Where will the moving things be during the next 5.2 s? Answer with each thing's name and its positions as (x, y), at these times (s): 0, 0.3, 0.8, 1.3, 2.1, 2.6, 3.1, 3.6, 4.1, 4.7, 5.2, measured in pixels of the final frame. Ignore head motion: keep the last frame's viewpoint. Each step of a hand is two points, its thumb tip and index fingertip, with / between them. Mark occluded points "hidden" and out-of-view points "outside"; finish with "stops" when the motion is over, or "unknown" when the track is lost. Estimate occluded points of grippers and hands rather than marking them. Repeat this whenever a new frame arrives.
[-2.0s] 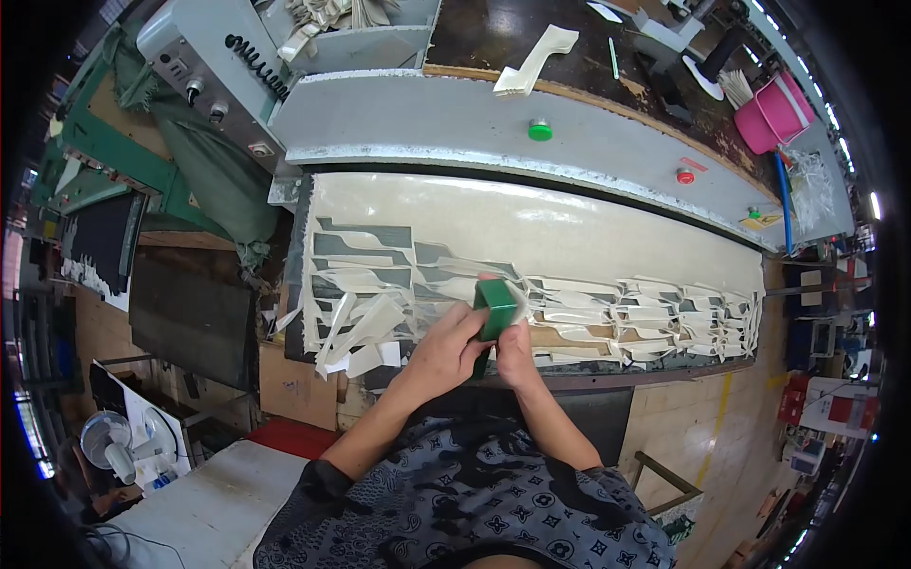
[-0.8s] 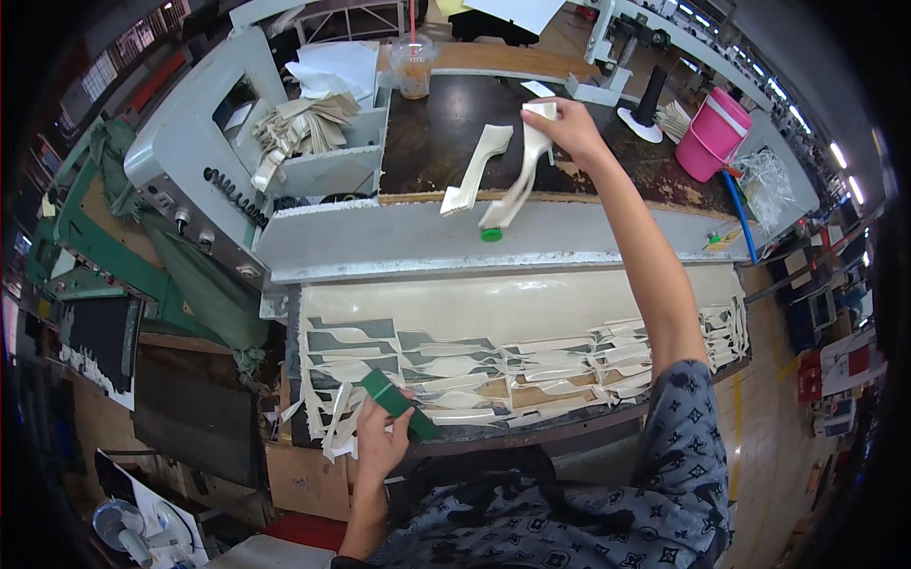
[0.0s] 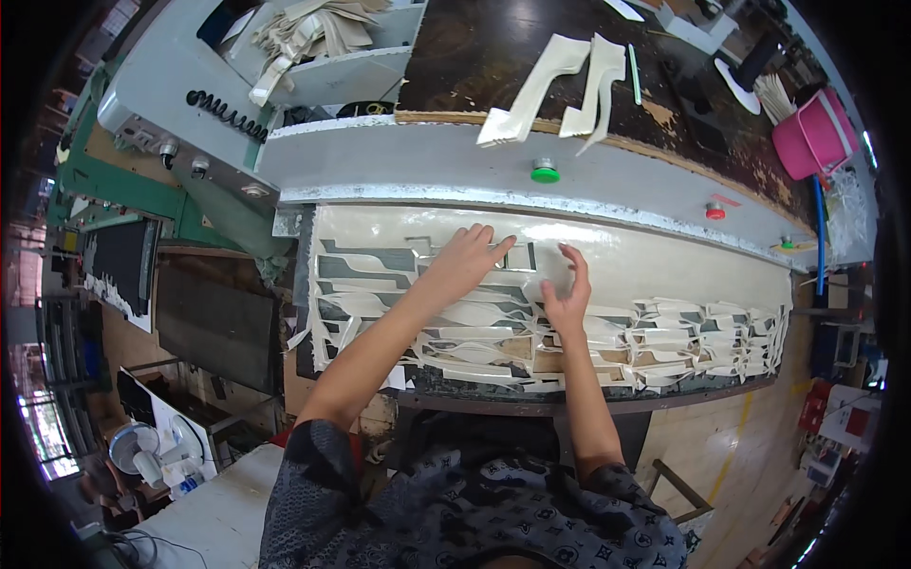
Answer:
green metal cutting die: (484, 256) (484, 262) (475, 268) (477, 266) (475, 265) (475, 263) hidden hidden hidden (477, 262) (390, 282)
sliding cutting press table: (548, 306) (548, 306) (548, 306) (548, 306) (548, 306) (548, 306) (544, 272) (563, 247) (560, 254) (546, 302) (546, 302)
left hand: (479, 260)/(513, 234) (448, 258)/(448, 224) (434, 267)/(417, 243) (432, 267)/(412, 239) (430, 267)/(415, 239) (428, 270)/(408, 239) (452, 379)/(445, 357) (458, 357)/(453, 337) (457, 351)/(453, 331) (507, 292)/(505, 263) (404, 309)/(365, 265)
right hand: (536, 277)/(564, 248) (517, 282)/(527, 269) (519, 286)/(527, 282) (518, 296)/(529, 272) (522, 285)/(527, 282) (517, 291)/(528, 273) (496, 224)/(514, 239) (521, 348)/(534, 343) (516, 355)/(528, 339) (547, 303)/(558, 286) (521, 310)/(534, 290)

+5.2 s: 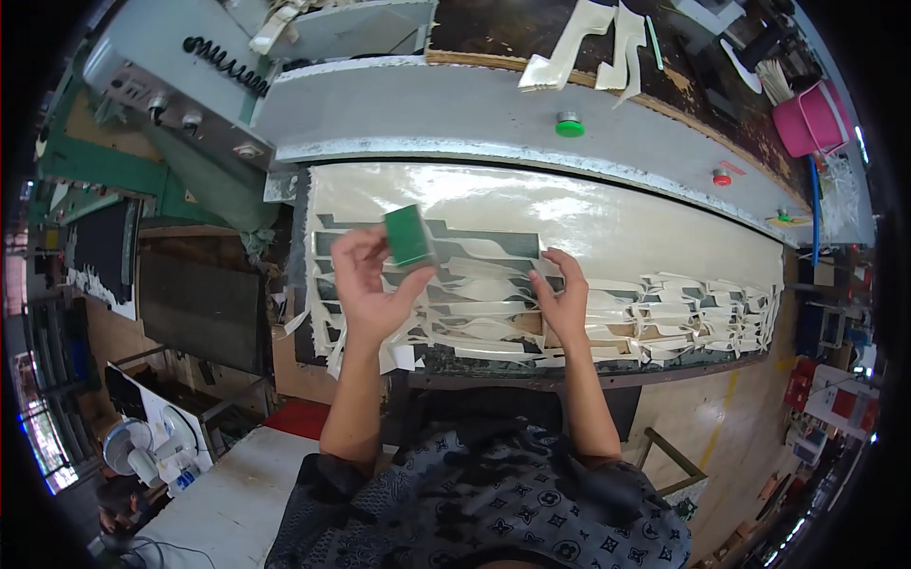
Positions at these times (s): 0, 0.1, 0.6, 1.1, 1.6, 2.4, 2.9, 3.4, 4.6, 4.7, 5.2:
green metal cutting die: (408, 239) (386, 269) (364, 343) (361, 363) (456, 289) (584, 257) (580, 270) (581, 267) (586, 265) (595, 252) hidden
sliding cutting press table: (548, 277) (548, 277) (548, 277) (548, 277) (548, 277) (548, 277) (548, 277) (548, 277) (548, 277) (548, 277) (579, 260)
single cream cut strip: hidden hidden hidden (407, 255) (372, 214) stops
left hand: (424, 269)/(379, 221) (404, 294)/(393, 262) (352, 339)/(372, 334) (357, 345)/(353, 339) (419, 269)/(424, 264) (543, 260)/(530, 220) (539, 276)/(530, 248) (537, 274)/(529, 252) (540, 270)/(531, 248) (542, 252)/(533, 233) (569, 234)/(546, 252)
right hand: (534, 273)/(546, 252) (506, 288)/(516, 258) (626, 274)/(604, 260) (436, 199)/(429, 200) (591, 259)/(608, 250) (625, 287)/(628, 261) (616, 289)/(623, 267) (618, 289)/(625, 272) (625, 288)/(635, 266) (622, 307)/(634, 287) (562, 375)/(572, 347)

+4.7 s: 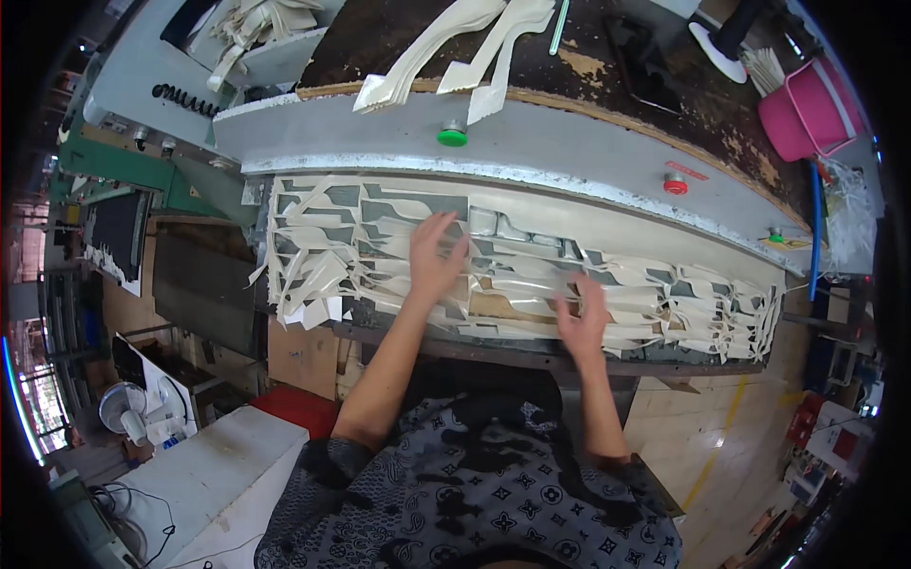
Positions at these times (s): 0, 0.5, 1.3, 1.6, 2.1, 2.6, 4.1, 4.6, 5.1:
green metal cutting die: (524, 236) hidden hidden hidden (554, 260) (504, 204) (522, 231) (519, 230) (532, 221)
sliding cutting press table: (524, 263) (542, 259) (533, 262) (543, 260) (538, 273) stops
left hand: (465, 235)/(456, 216) (463, 208)/(444, 227) (461, 336)/(455, 315) (465, 347)/(459, 326) (543, 265)/(550, 249) (478, 186)/(446, 163) (475, 233)/(460, 202) (472, 232)/(458, 202) (461, 207)/(442, 178)
right hand: (558, 297)/(571, 275) (490, 364)/(501, 336) (507, 344)/(528, 329) (520, 347)/(538, 339) (583, 273)/(596, 261) (532, 257)/(552, 229) (564, 261)/(570, 252) (565, 257)/(569, 252) (541, 307)/(550, 294)

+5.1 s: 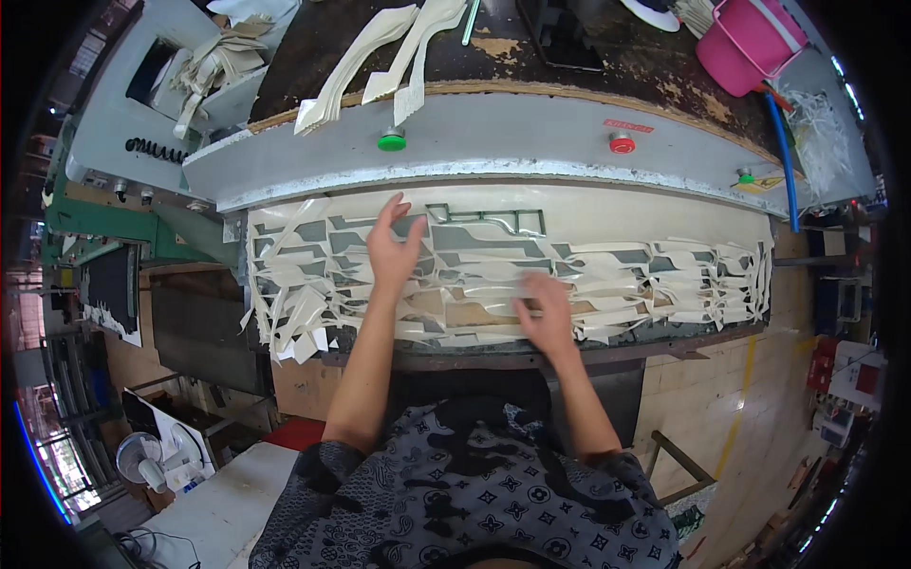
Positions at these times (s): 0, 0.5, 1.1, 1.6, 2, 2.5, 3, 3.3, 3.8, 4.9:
green metal cutting die: (487, 220) (487, 220) (487, 220) (487, 220) (493, 228) (460, 210) (372, 279) (423, 308) (403, 324) (235, 355)
sliding cutting press table: (510, 263) (523, 255) (515, 240) (514, 240) (498, 263) stops
bunch of cream cut strips: hidden hidden hidden hidden hidden hidden hidden hidden (433, 311) (444, 292)
left hand: (421, 218)/(399, 193) (392, 179)/(368, 204) (438, 351)/(430, 329) (440, 353)/(430, 334) (518, 250)/(518, 216) (457, 238)/(430, 194) (393, 303)/(348, 282) (440, 337)/(423, 309) (437, 343)/(425, 323) (311, 369)/(305, 357)
right hand: (516, 300)/(522, 286) (478, 352)/(488, 336) (473, 349)/(486, 333) (482, 343)/(494, 339) (549, 252)/(555, 240) (540, 258)/(549, 243) (509, 250)/(522, 244) (477, 297)/(483, 285) (454, 321)/(447, 305) (470, 277)/(464, 280)

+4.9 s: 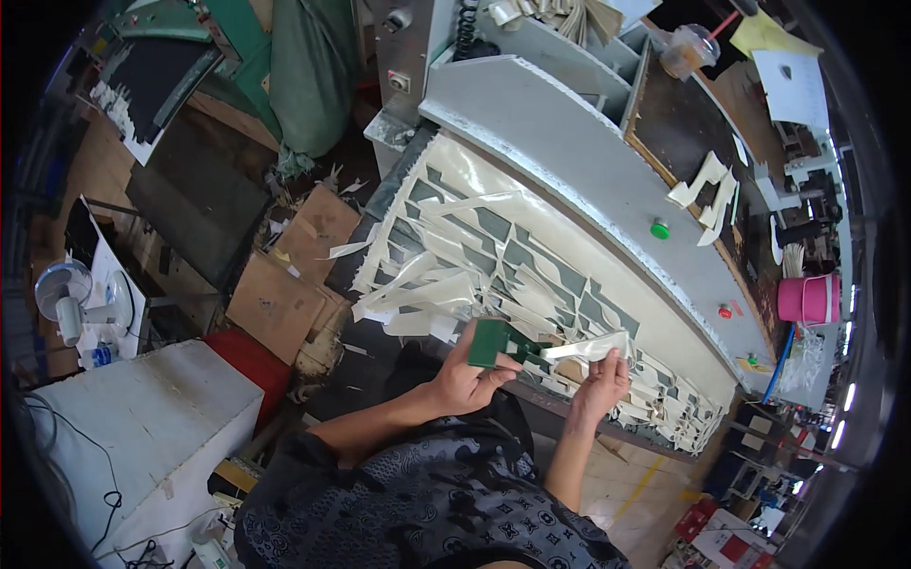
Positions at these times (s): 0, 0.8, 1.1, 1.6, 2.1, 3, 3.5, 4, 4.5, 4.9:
green metal cutting die: (501, 346) (565, 365) (605, 374) stops
bunch of cream cut strips: (587, 349) (636, 450) (590, 431) (591, 406) (572, 353) (594, 370) (593, 365) (588, 369) (594, 373) (602, 380)
loose pile of cream cut strips: (424, 289) (424, 289) (424, 289) (445, 292) hidden hidden hidden hidden hidden hidden
left hand: (517, 377)/(517, 364) (584, 382)/(593, 369) (480, 313)/(481, 287) (452, 297)/(451, 280) (562, 352)/(562, 339) (581, 377)/(592, 351) (572, 365)/(575, 354) (555, 367)/(560, 358) (562, 367)/(566, 358) (580, 376)/(576, 362)
right hand: (616, 352)/(610, 350) (664, 462)/(661, 442) (618, 424)/(621, 409) (593, 390)/(590, 385) (607, 334)/(576, 318) (636, 395)/(601, 350) (622, 349)/(608, 329) (606, 353)/(613, 335) (620, 364)/(622, 344) (622, 385)/(619, 349)

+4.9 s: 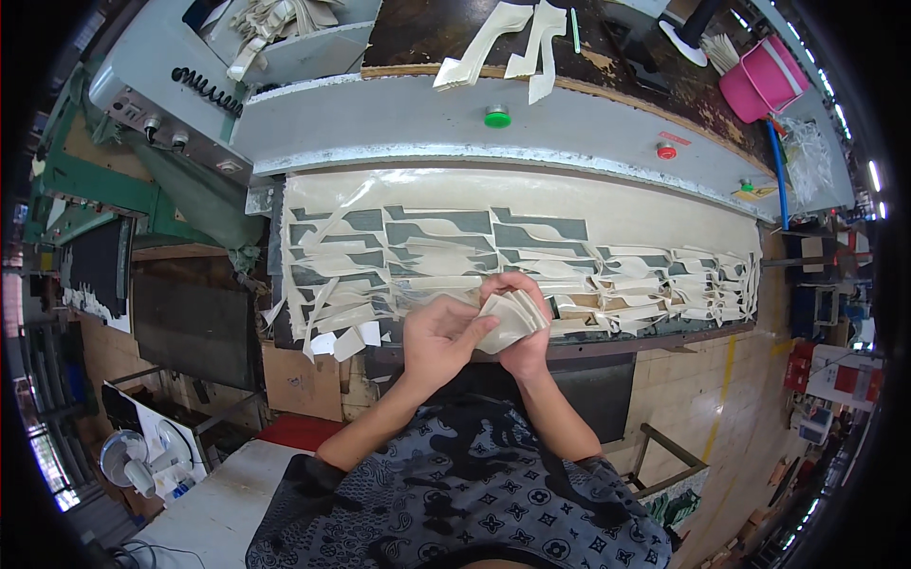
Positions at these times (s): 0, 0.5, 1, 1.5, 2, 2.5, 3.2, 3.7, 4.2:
single cream cut strip: (342, 209) (342, 209) (342, 209) (342, 209) (342, 209) (342, 209) (342, 209) (342, 209) (360, 192)
bunch of cream cut strips: (508, 319) (502, 307) (489, 312) (487, 308) (440, 293) (470, 296) (476, 299) (471, 309) (498, 317)
left hand: (491, 323)/(479, 311) (481, 352)/(508, 285) (474, 342)/(503, 294) (352, 295)/(330, 276) (418, 315)/(427, 303) (449, 316)/(453, 301) (456, 313)/(461, 307) (453, 322)/(444, 293) (369, 198)/(360, 189)
right hand: (515, 317)/(501, 276) (474, 314)/(488, 270) (461, 322)/(468, 277) (483, 285)/(479, 279) (469, 270)/(442, 274) (481, 279)/(472, 269) (449, 302)/(456, 268) (485, 288)/(476, 278) (517, 296)/(506, 290)

